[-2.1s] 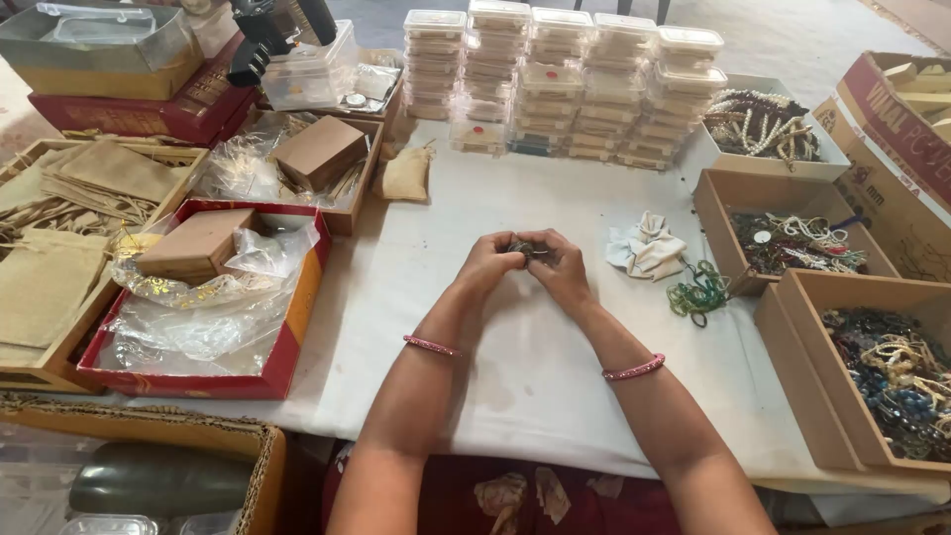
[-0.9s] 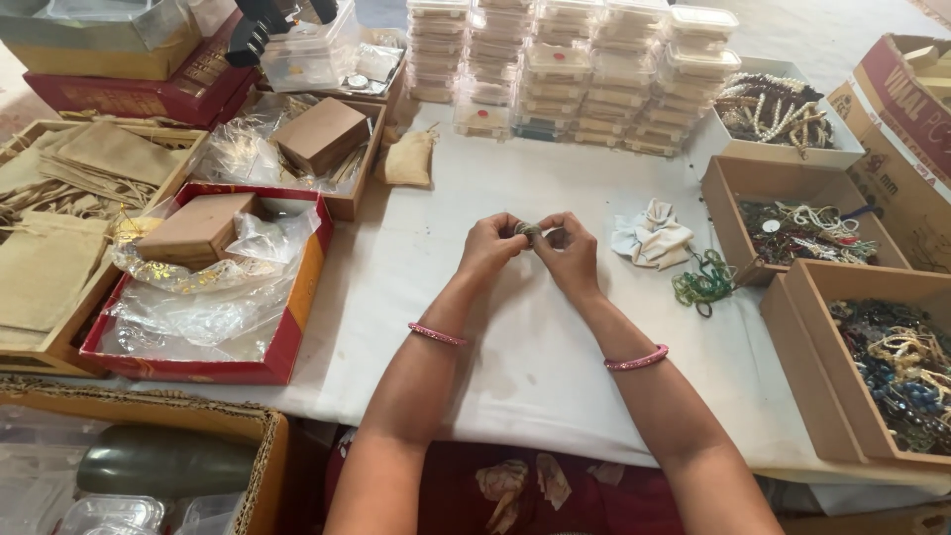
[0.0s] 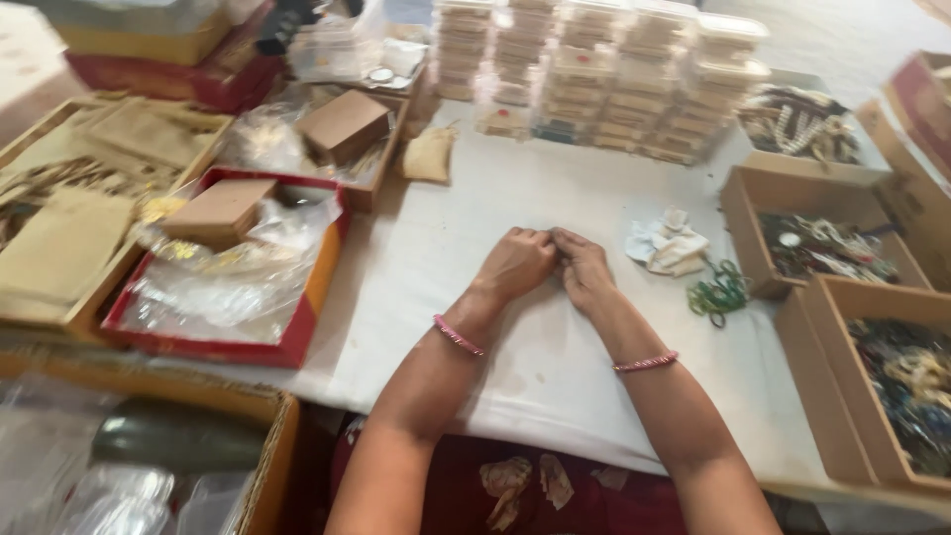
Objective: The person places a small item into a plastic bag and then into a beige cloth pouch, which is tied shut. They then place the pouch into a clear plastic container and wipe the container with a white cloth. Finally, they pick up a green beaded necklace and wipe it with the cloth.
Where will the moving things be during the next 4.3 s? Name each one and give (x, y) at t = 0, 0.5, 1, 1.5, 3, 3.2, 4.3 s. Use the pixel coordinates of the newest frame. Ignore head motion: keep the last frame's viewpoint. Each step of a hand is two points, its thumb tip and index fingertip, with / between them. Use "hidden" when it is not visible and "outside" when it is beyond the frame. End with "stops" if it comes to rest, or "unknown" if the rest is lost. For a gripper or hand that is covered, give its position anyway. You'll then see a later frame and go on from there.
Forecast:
small coiled gray-green bead string: hidden hidden (535, 237) (535, 241) (531, 244) (550, 224) (561, 227)
small clear zip bag: hidden hidden hidden hidden (383, 250) (522, 269) (542, 228)
left hand: (552, 258)/(548, 254) (544, 250)/(544, 229) (341, 245)/(308, 240) (237, 280)/(246, 273) (404, 244)/(392, 237) (507, 223)/(503, 214) (527, 238)/(525, 233)
right hand: (560, 234)/(552, 228) (552, 229)/(545, 218) (545, 234)/(539, 224) (544, 240)/(537, 229) (537, 238)/(530, 229) (554, 221)/(552, 208) (563, 222)/(563, 208)

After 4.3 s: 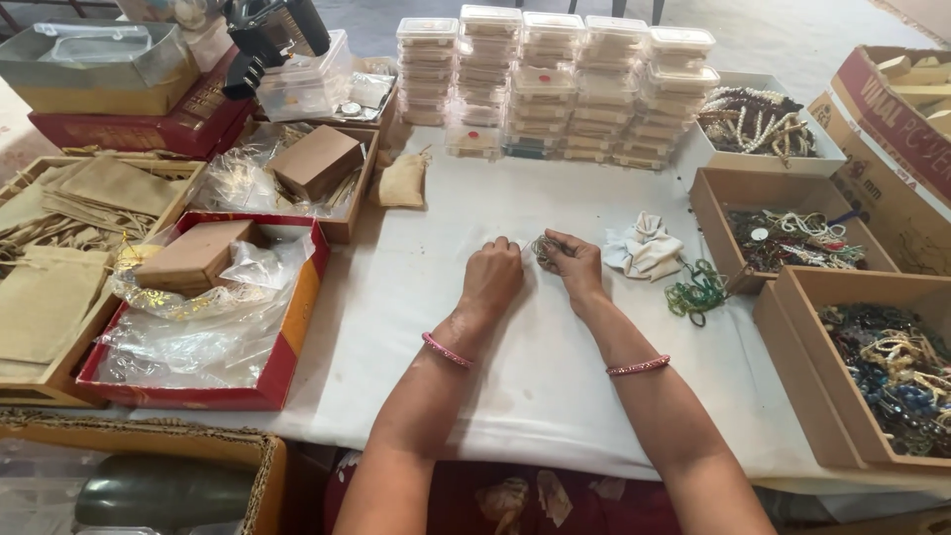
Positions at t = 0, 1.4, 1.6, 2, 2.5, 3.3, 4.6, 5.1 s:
small coiled gray-green bead string: (544, 250) (525, 257) (523, 259) (522, 267) hidden hidden hidden (510, 252)
small clear zip bag: (526, 253) (498, 242) (502, 239) (510, 259) (529, 249) (525, 248) stops
left hand: (513, 262)/(510, 258) (506, 248)/(490, 229) (509, 249)/(500, 232) (510, 245)/(503, 233) (524, 252)/(529, 240) (525, 249)/(524, 238) (507, 239)/(515, 224) (510, 227)/(522, 227)
right hand: (545, 245)/(544, 231) (526, 257)/(520, 242) (524, 260)/(516, 244) (522, 263)/(518, 247) (531, 253)/(536, 249) (533, 246)/(532, 242) (520, 255)/(516, 245) (527, 244)/(542, 222)

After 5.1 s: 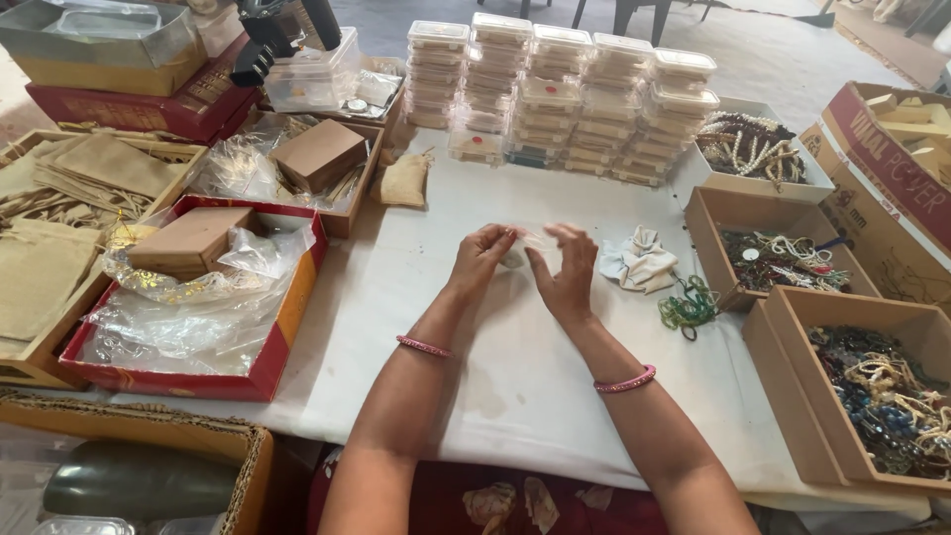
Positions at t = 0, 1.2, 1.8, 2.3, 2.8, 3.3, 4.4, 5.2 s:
small coiled gray-green bead string: (511, 257) (509, 261) hidden hidden hidden hidden (562, 245) hidden
small clear zip bag: (522, 248) (519, 253) (521, 252) (500, 283) (484, 323) (607, 285) stops
beige cloth drawstring pouch: (31, 278) (31, 278) (31, 278) (31, 278) (31, 278) (31, 278) (27, 262) (109, 122)
crumpled white cloth: (639, 262) (639, 262) (639, 262) (639, 262) (639, 262) (639, 262) (525, 254) (577, 240)
left hand: (513, 233)/(524, 233) (495, 246)/(501, 244) (512, 252)/(513, 246) (466, 225)/(464, 220) (57, 211)/(50, 182) (18, 291)/outside (15, 287)/outside (135, 164)/(141, 118)
right hand: (530, 249)/(546, 229) (514, 276)/(514, 248) (518, 261)/(518, 238) (518, 272)/(513, 265) (526, 274)/(516, 255) (522, 281)/(524, 272) (548, 271)/(519, 255) (572, 261)/(564, 243)

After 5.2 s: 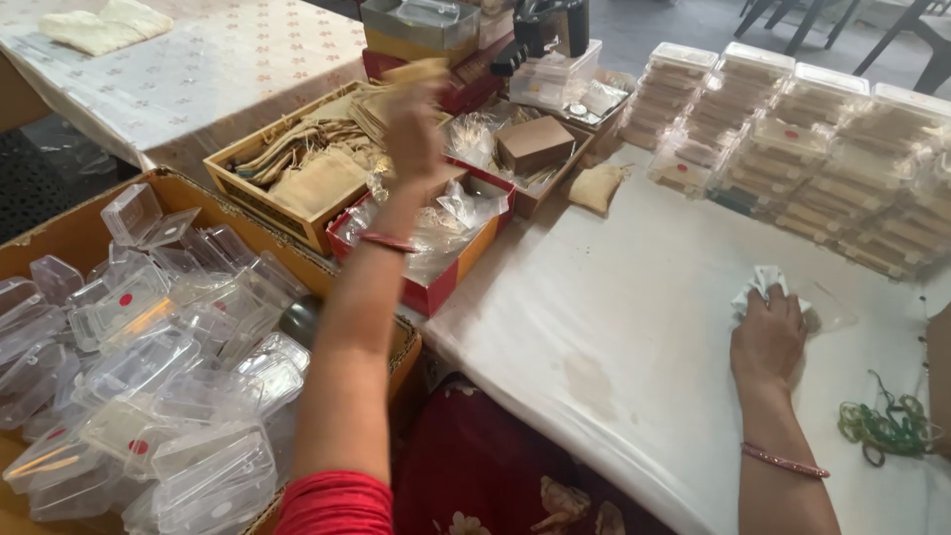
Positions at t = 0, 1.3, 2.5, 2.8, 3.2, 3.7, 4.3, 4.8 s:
small clear zip bag: (825, 311) (789, 290) (757, 261) (743, 246) hidden hidden hidden hidden
beige cloth drawstring pouch: (413, 77) (618, 293) (630, 269) (628, 266) (626, 258) (644, 254) (685, 260) (692, 272)
crumpled white cloth: (768, 294) (897, 361) stops
left hand: (416, 111)/(433, 79) (697, 326)/(661, 305) (677, 304)/(667, 298) (672, 289)/(665, 293) (672, 278)/(666, 279) (676, 285)/(673, 285) (677, 296)/(684, 288) (676, 296)/(675, 268)
right hand: (752, 317)/(751, 295) (787, 303)/(799, 300) (746, 313)/(751, 302) (697, 300)/(694, 289) (665, 317)/(661, 306) (678, 315)/(680, 297) (687, 306)/(690, 294) (686, 310)/(697, 288)

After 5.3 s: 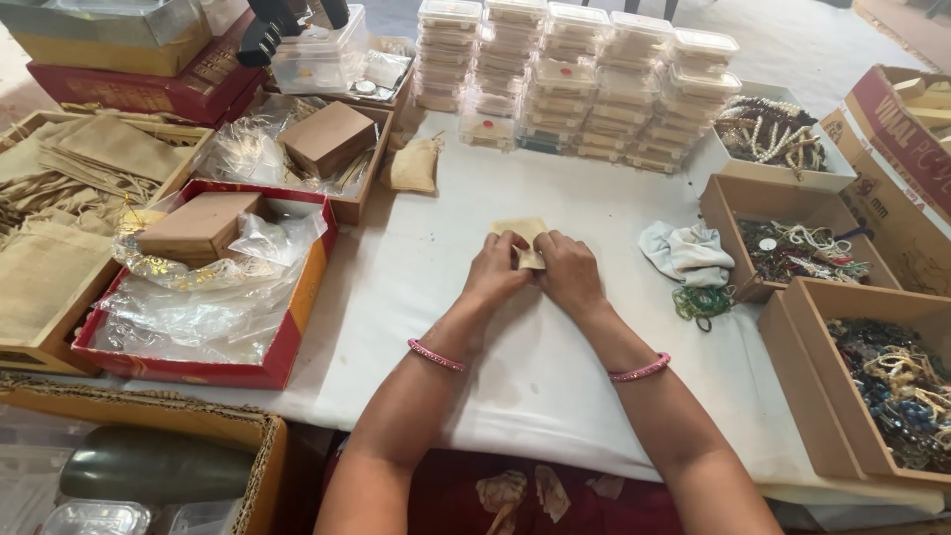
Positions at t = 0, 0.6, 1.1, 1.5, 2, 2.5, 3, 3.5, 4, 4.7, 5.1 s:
beige cloth drawstring pouch: (522, 241) (521, 240) (523, 246) (523, 244) (525, 244) (526, 245) (524, 246) (524, 246) (525, 245) (535, 271) (524, 276)
left hand: (527, 273)/(519, 243) (519, 259)/(509, 242) (498, 268)/(497, 257) (497, 272)/(494, 262) (511, 264)/(511, 261) (509, 256)/(502, 259) (496, 264)/(505, 257) (492, 252)/(506, 240) (511, 270)/(513, 258) (518, 259)/(527, 248) (516, 221)/(515, 203)
right hand: (532, 266)/(537, 248) (529, 265)/(534, 244) (530, 289)/(533, 265) (563, 287)/(530, 264) (542, 264)/(533, 258) (546, 270)/(545, 268) (547, 266)/(547, 260) (541, 272)/(537, 265) (560, 291)/(534, 270) (554, 273)/(545, 273) (562, 232)/(552, 240)

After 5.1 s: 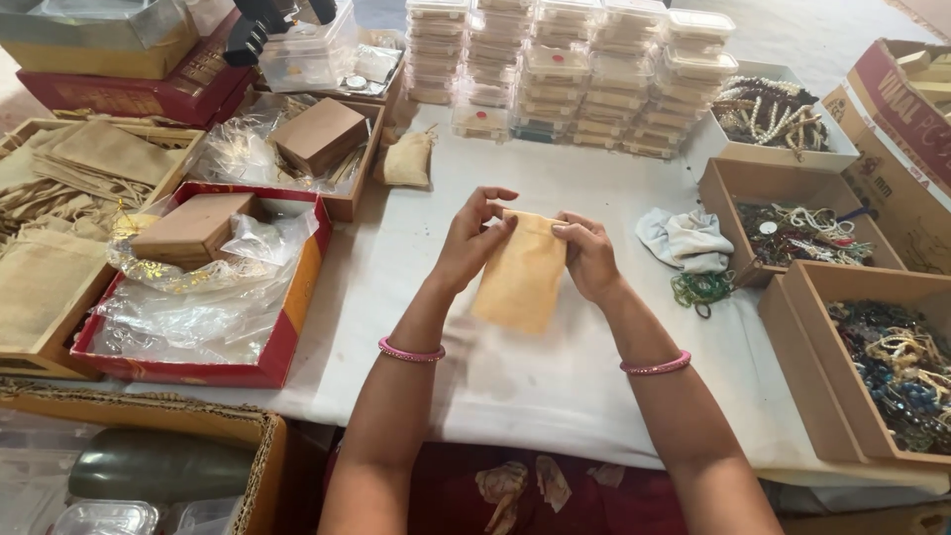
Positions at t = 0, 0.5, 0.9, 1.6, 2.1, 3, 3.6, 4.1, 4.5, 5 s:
beige cloth drawstring pouch: (522, 272) (525, 261) (529, 221) (518, 269) (512, 270) (511, 258) (509, 264) (515, 263) (518, 264) (521, 269)
left hand: (513, 217)/(511, 199) (514, 217)/(507, 195) (507, 214)/(506, 203) (497, 261)/(502, 249) (513, 261)/(504, 244) (500, 248)/(476, 244) (515, 258)/(500, 253) (495, 249)/(496, 238) (516, 259)/(506, 247) (517, 253)/(503, 239)
right hand: (559, 227)/(550, 235) (556, 222)/(548, 230) (554, 224)/(552, 216) (531, 259)/(529, 246) (521, 257)/(519, 246) (528, 248)/(525, 233) (518, 249)/(514, 246) (519, 259)/(527, 247) (527, 261)/(531, 254) (529, 246)/(535, 229)

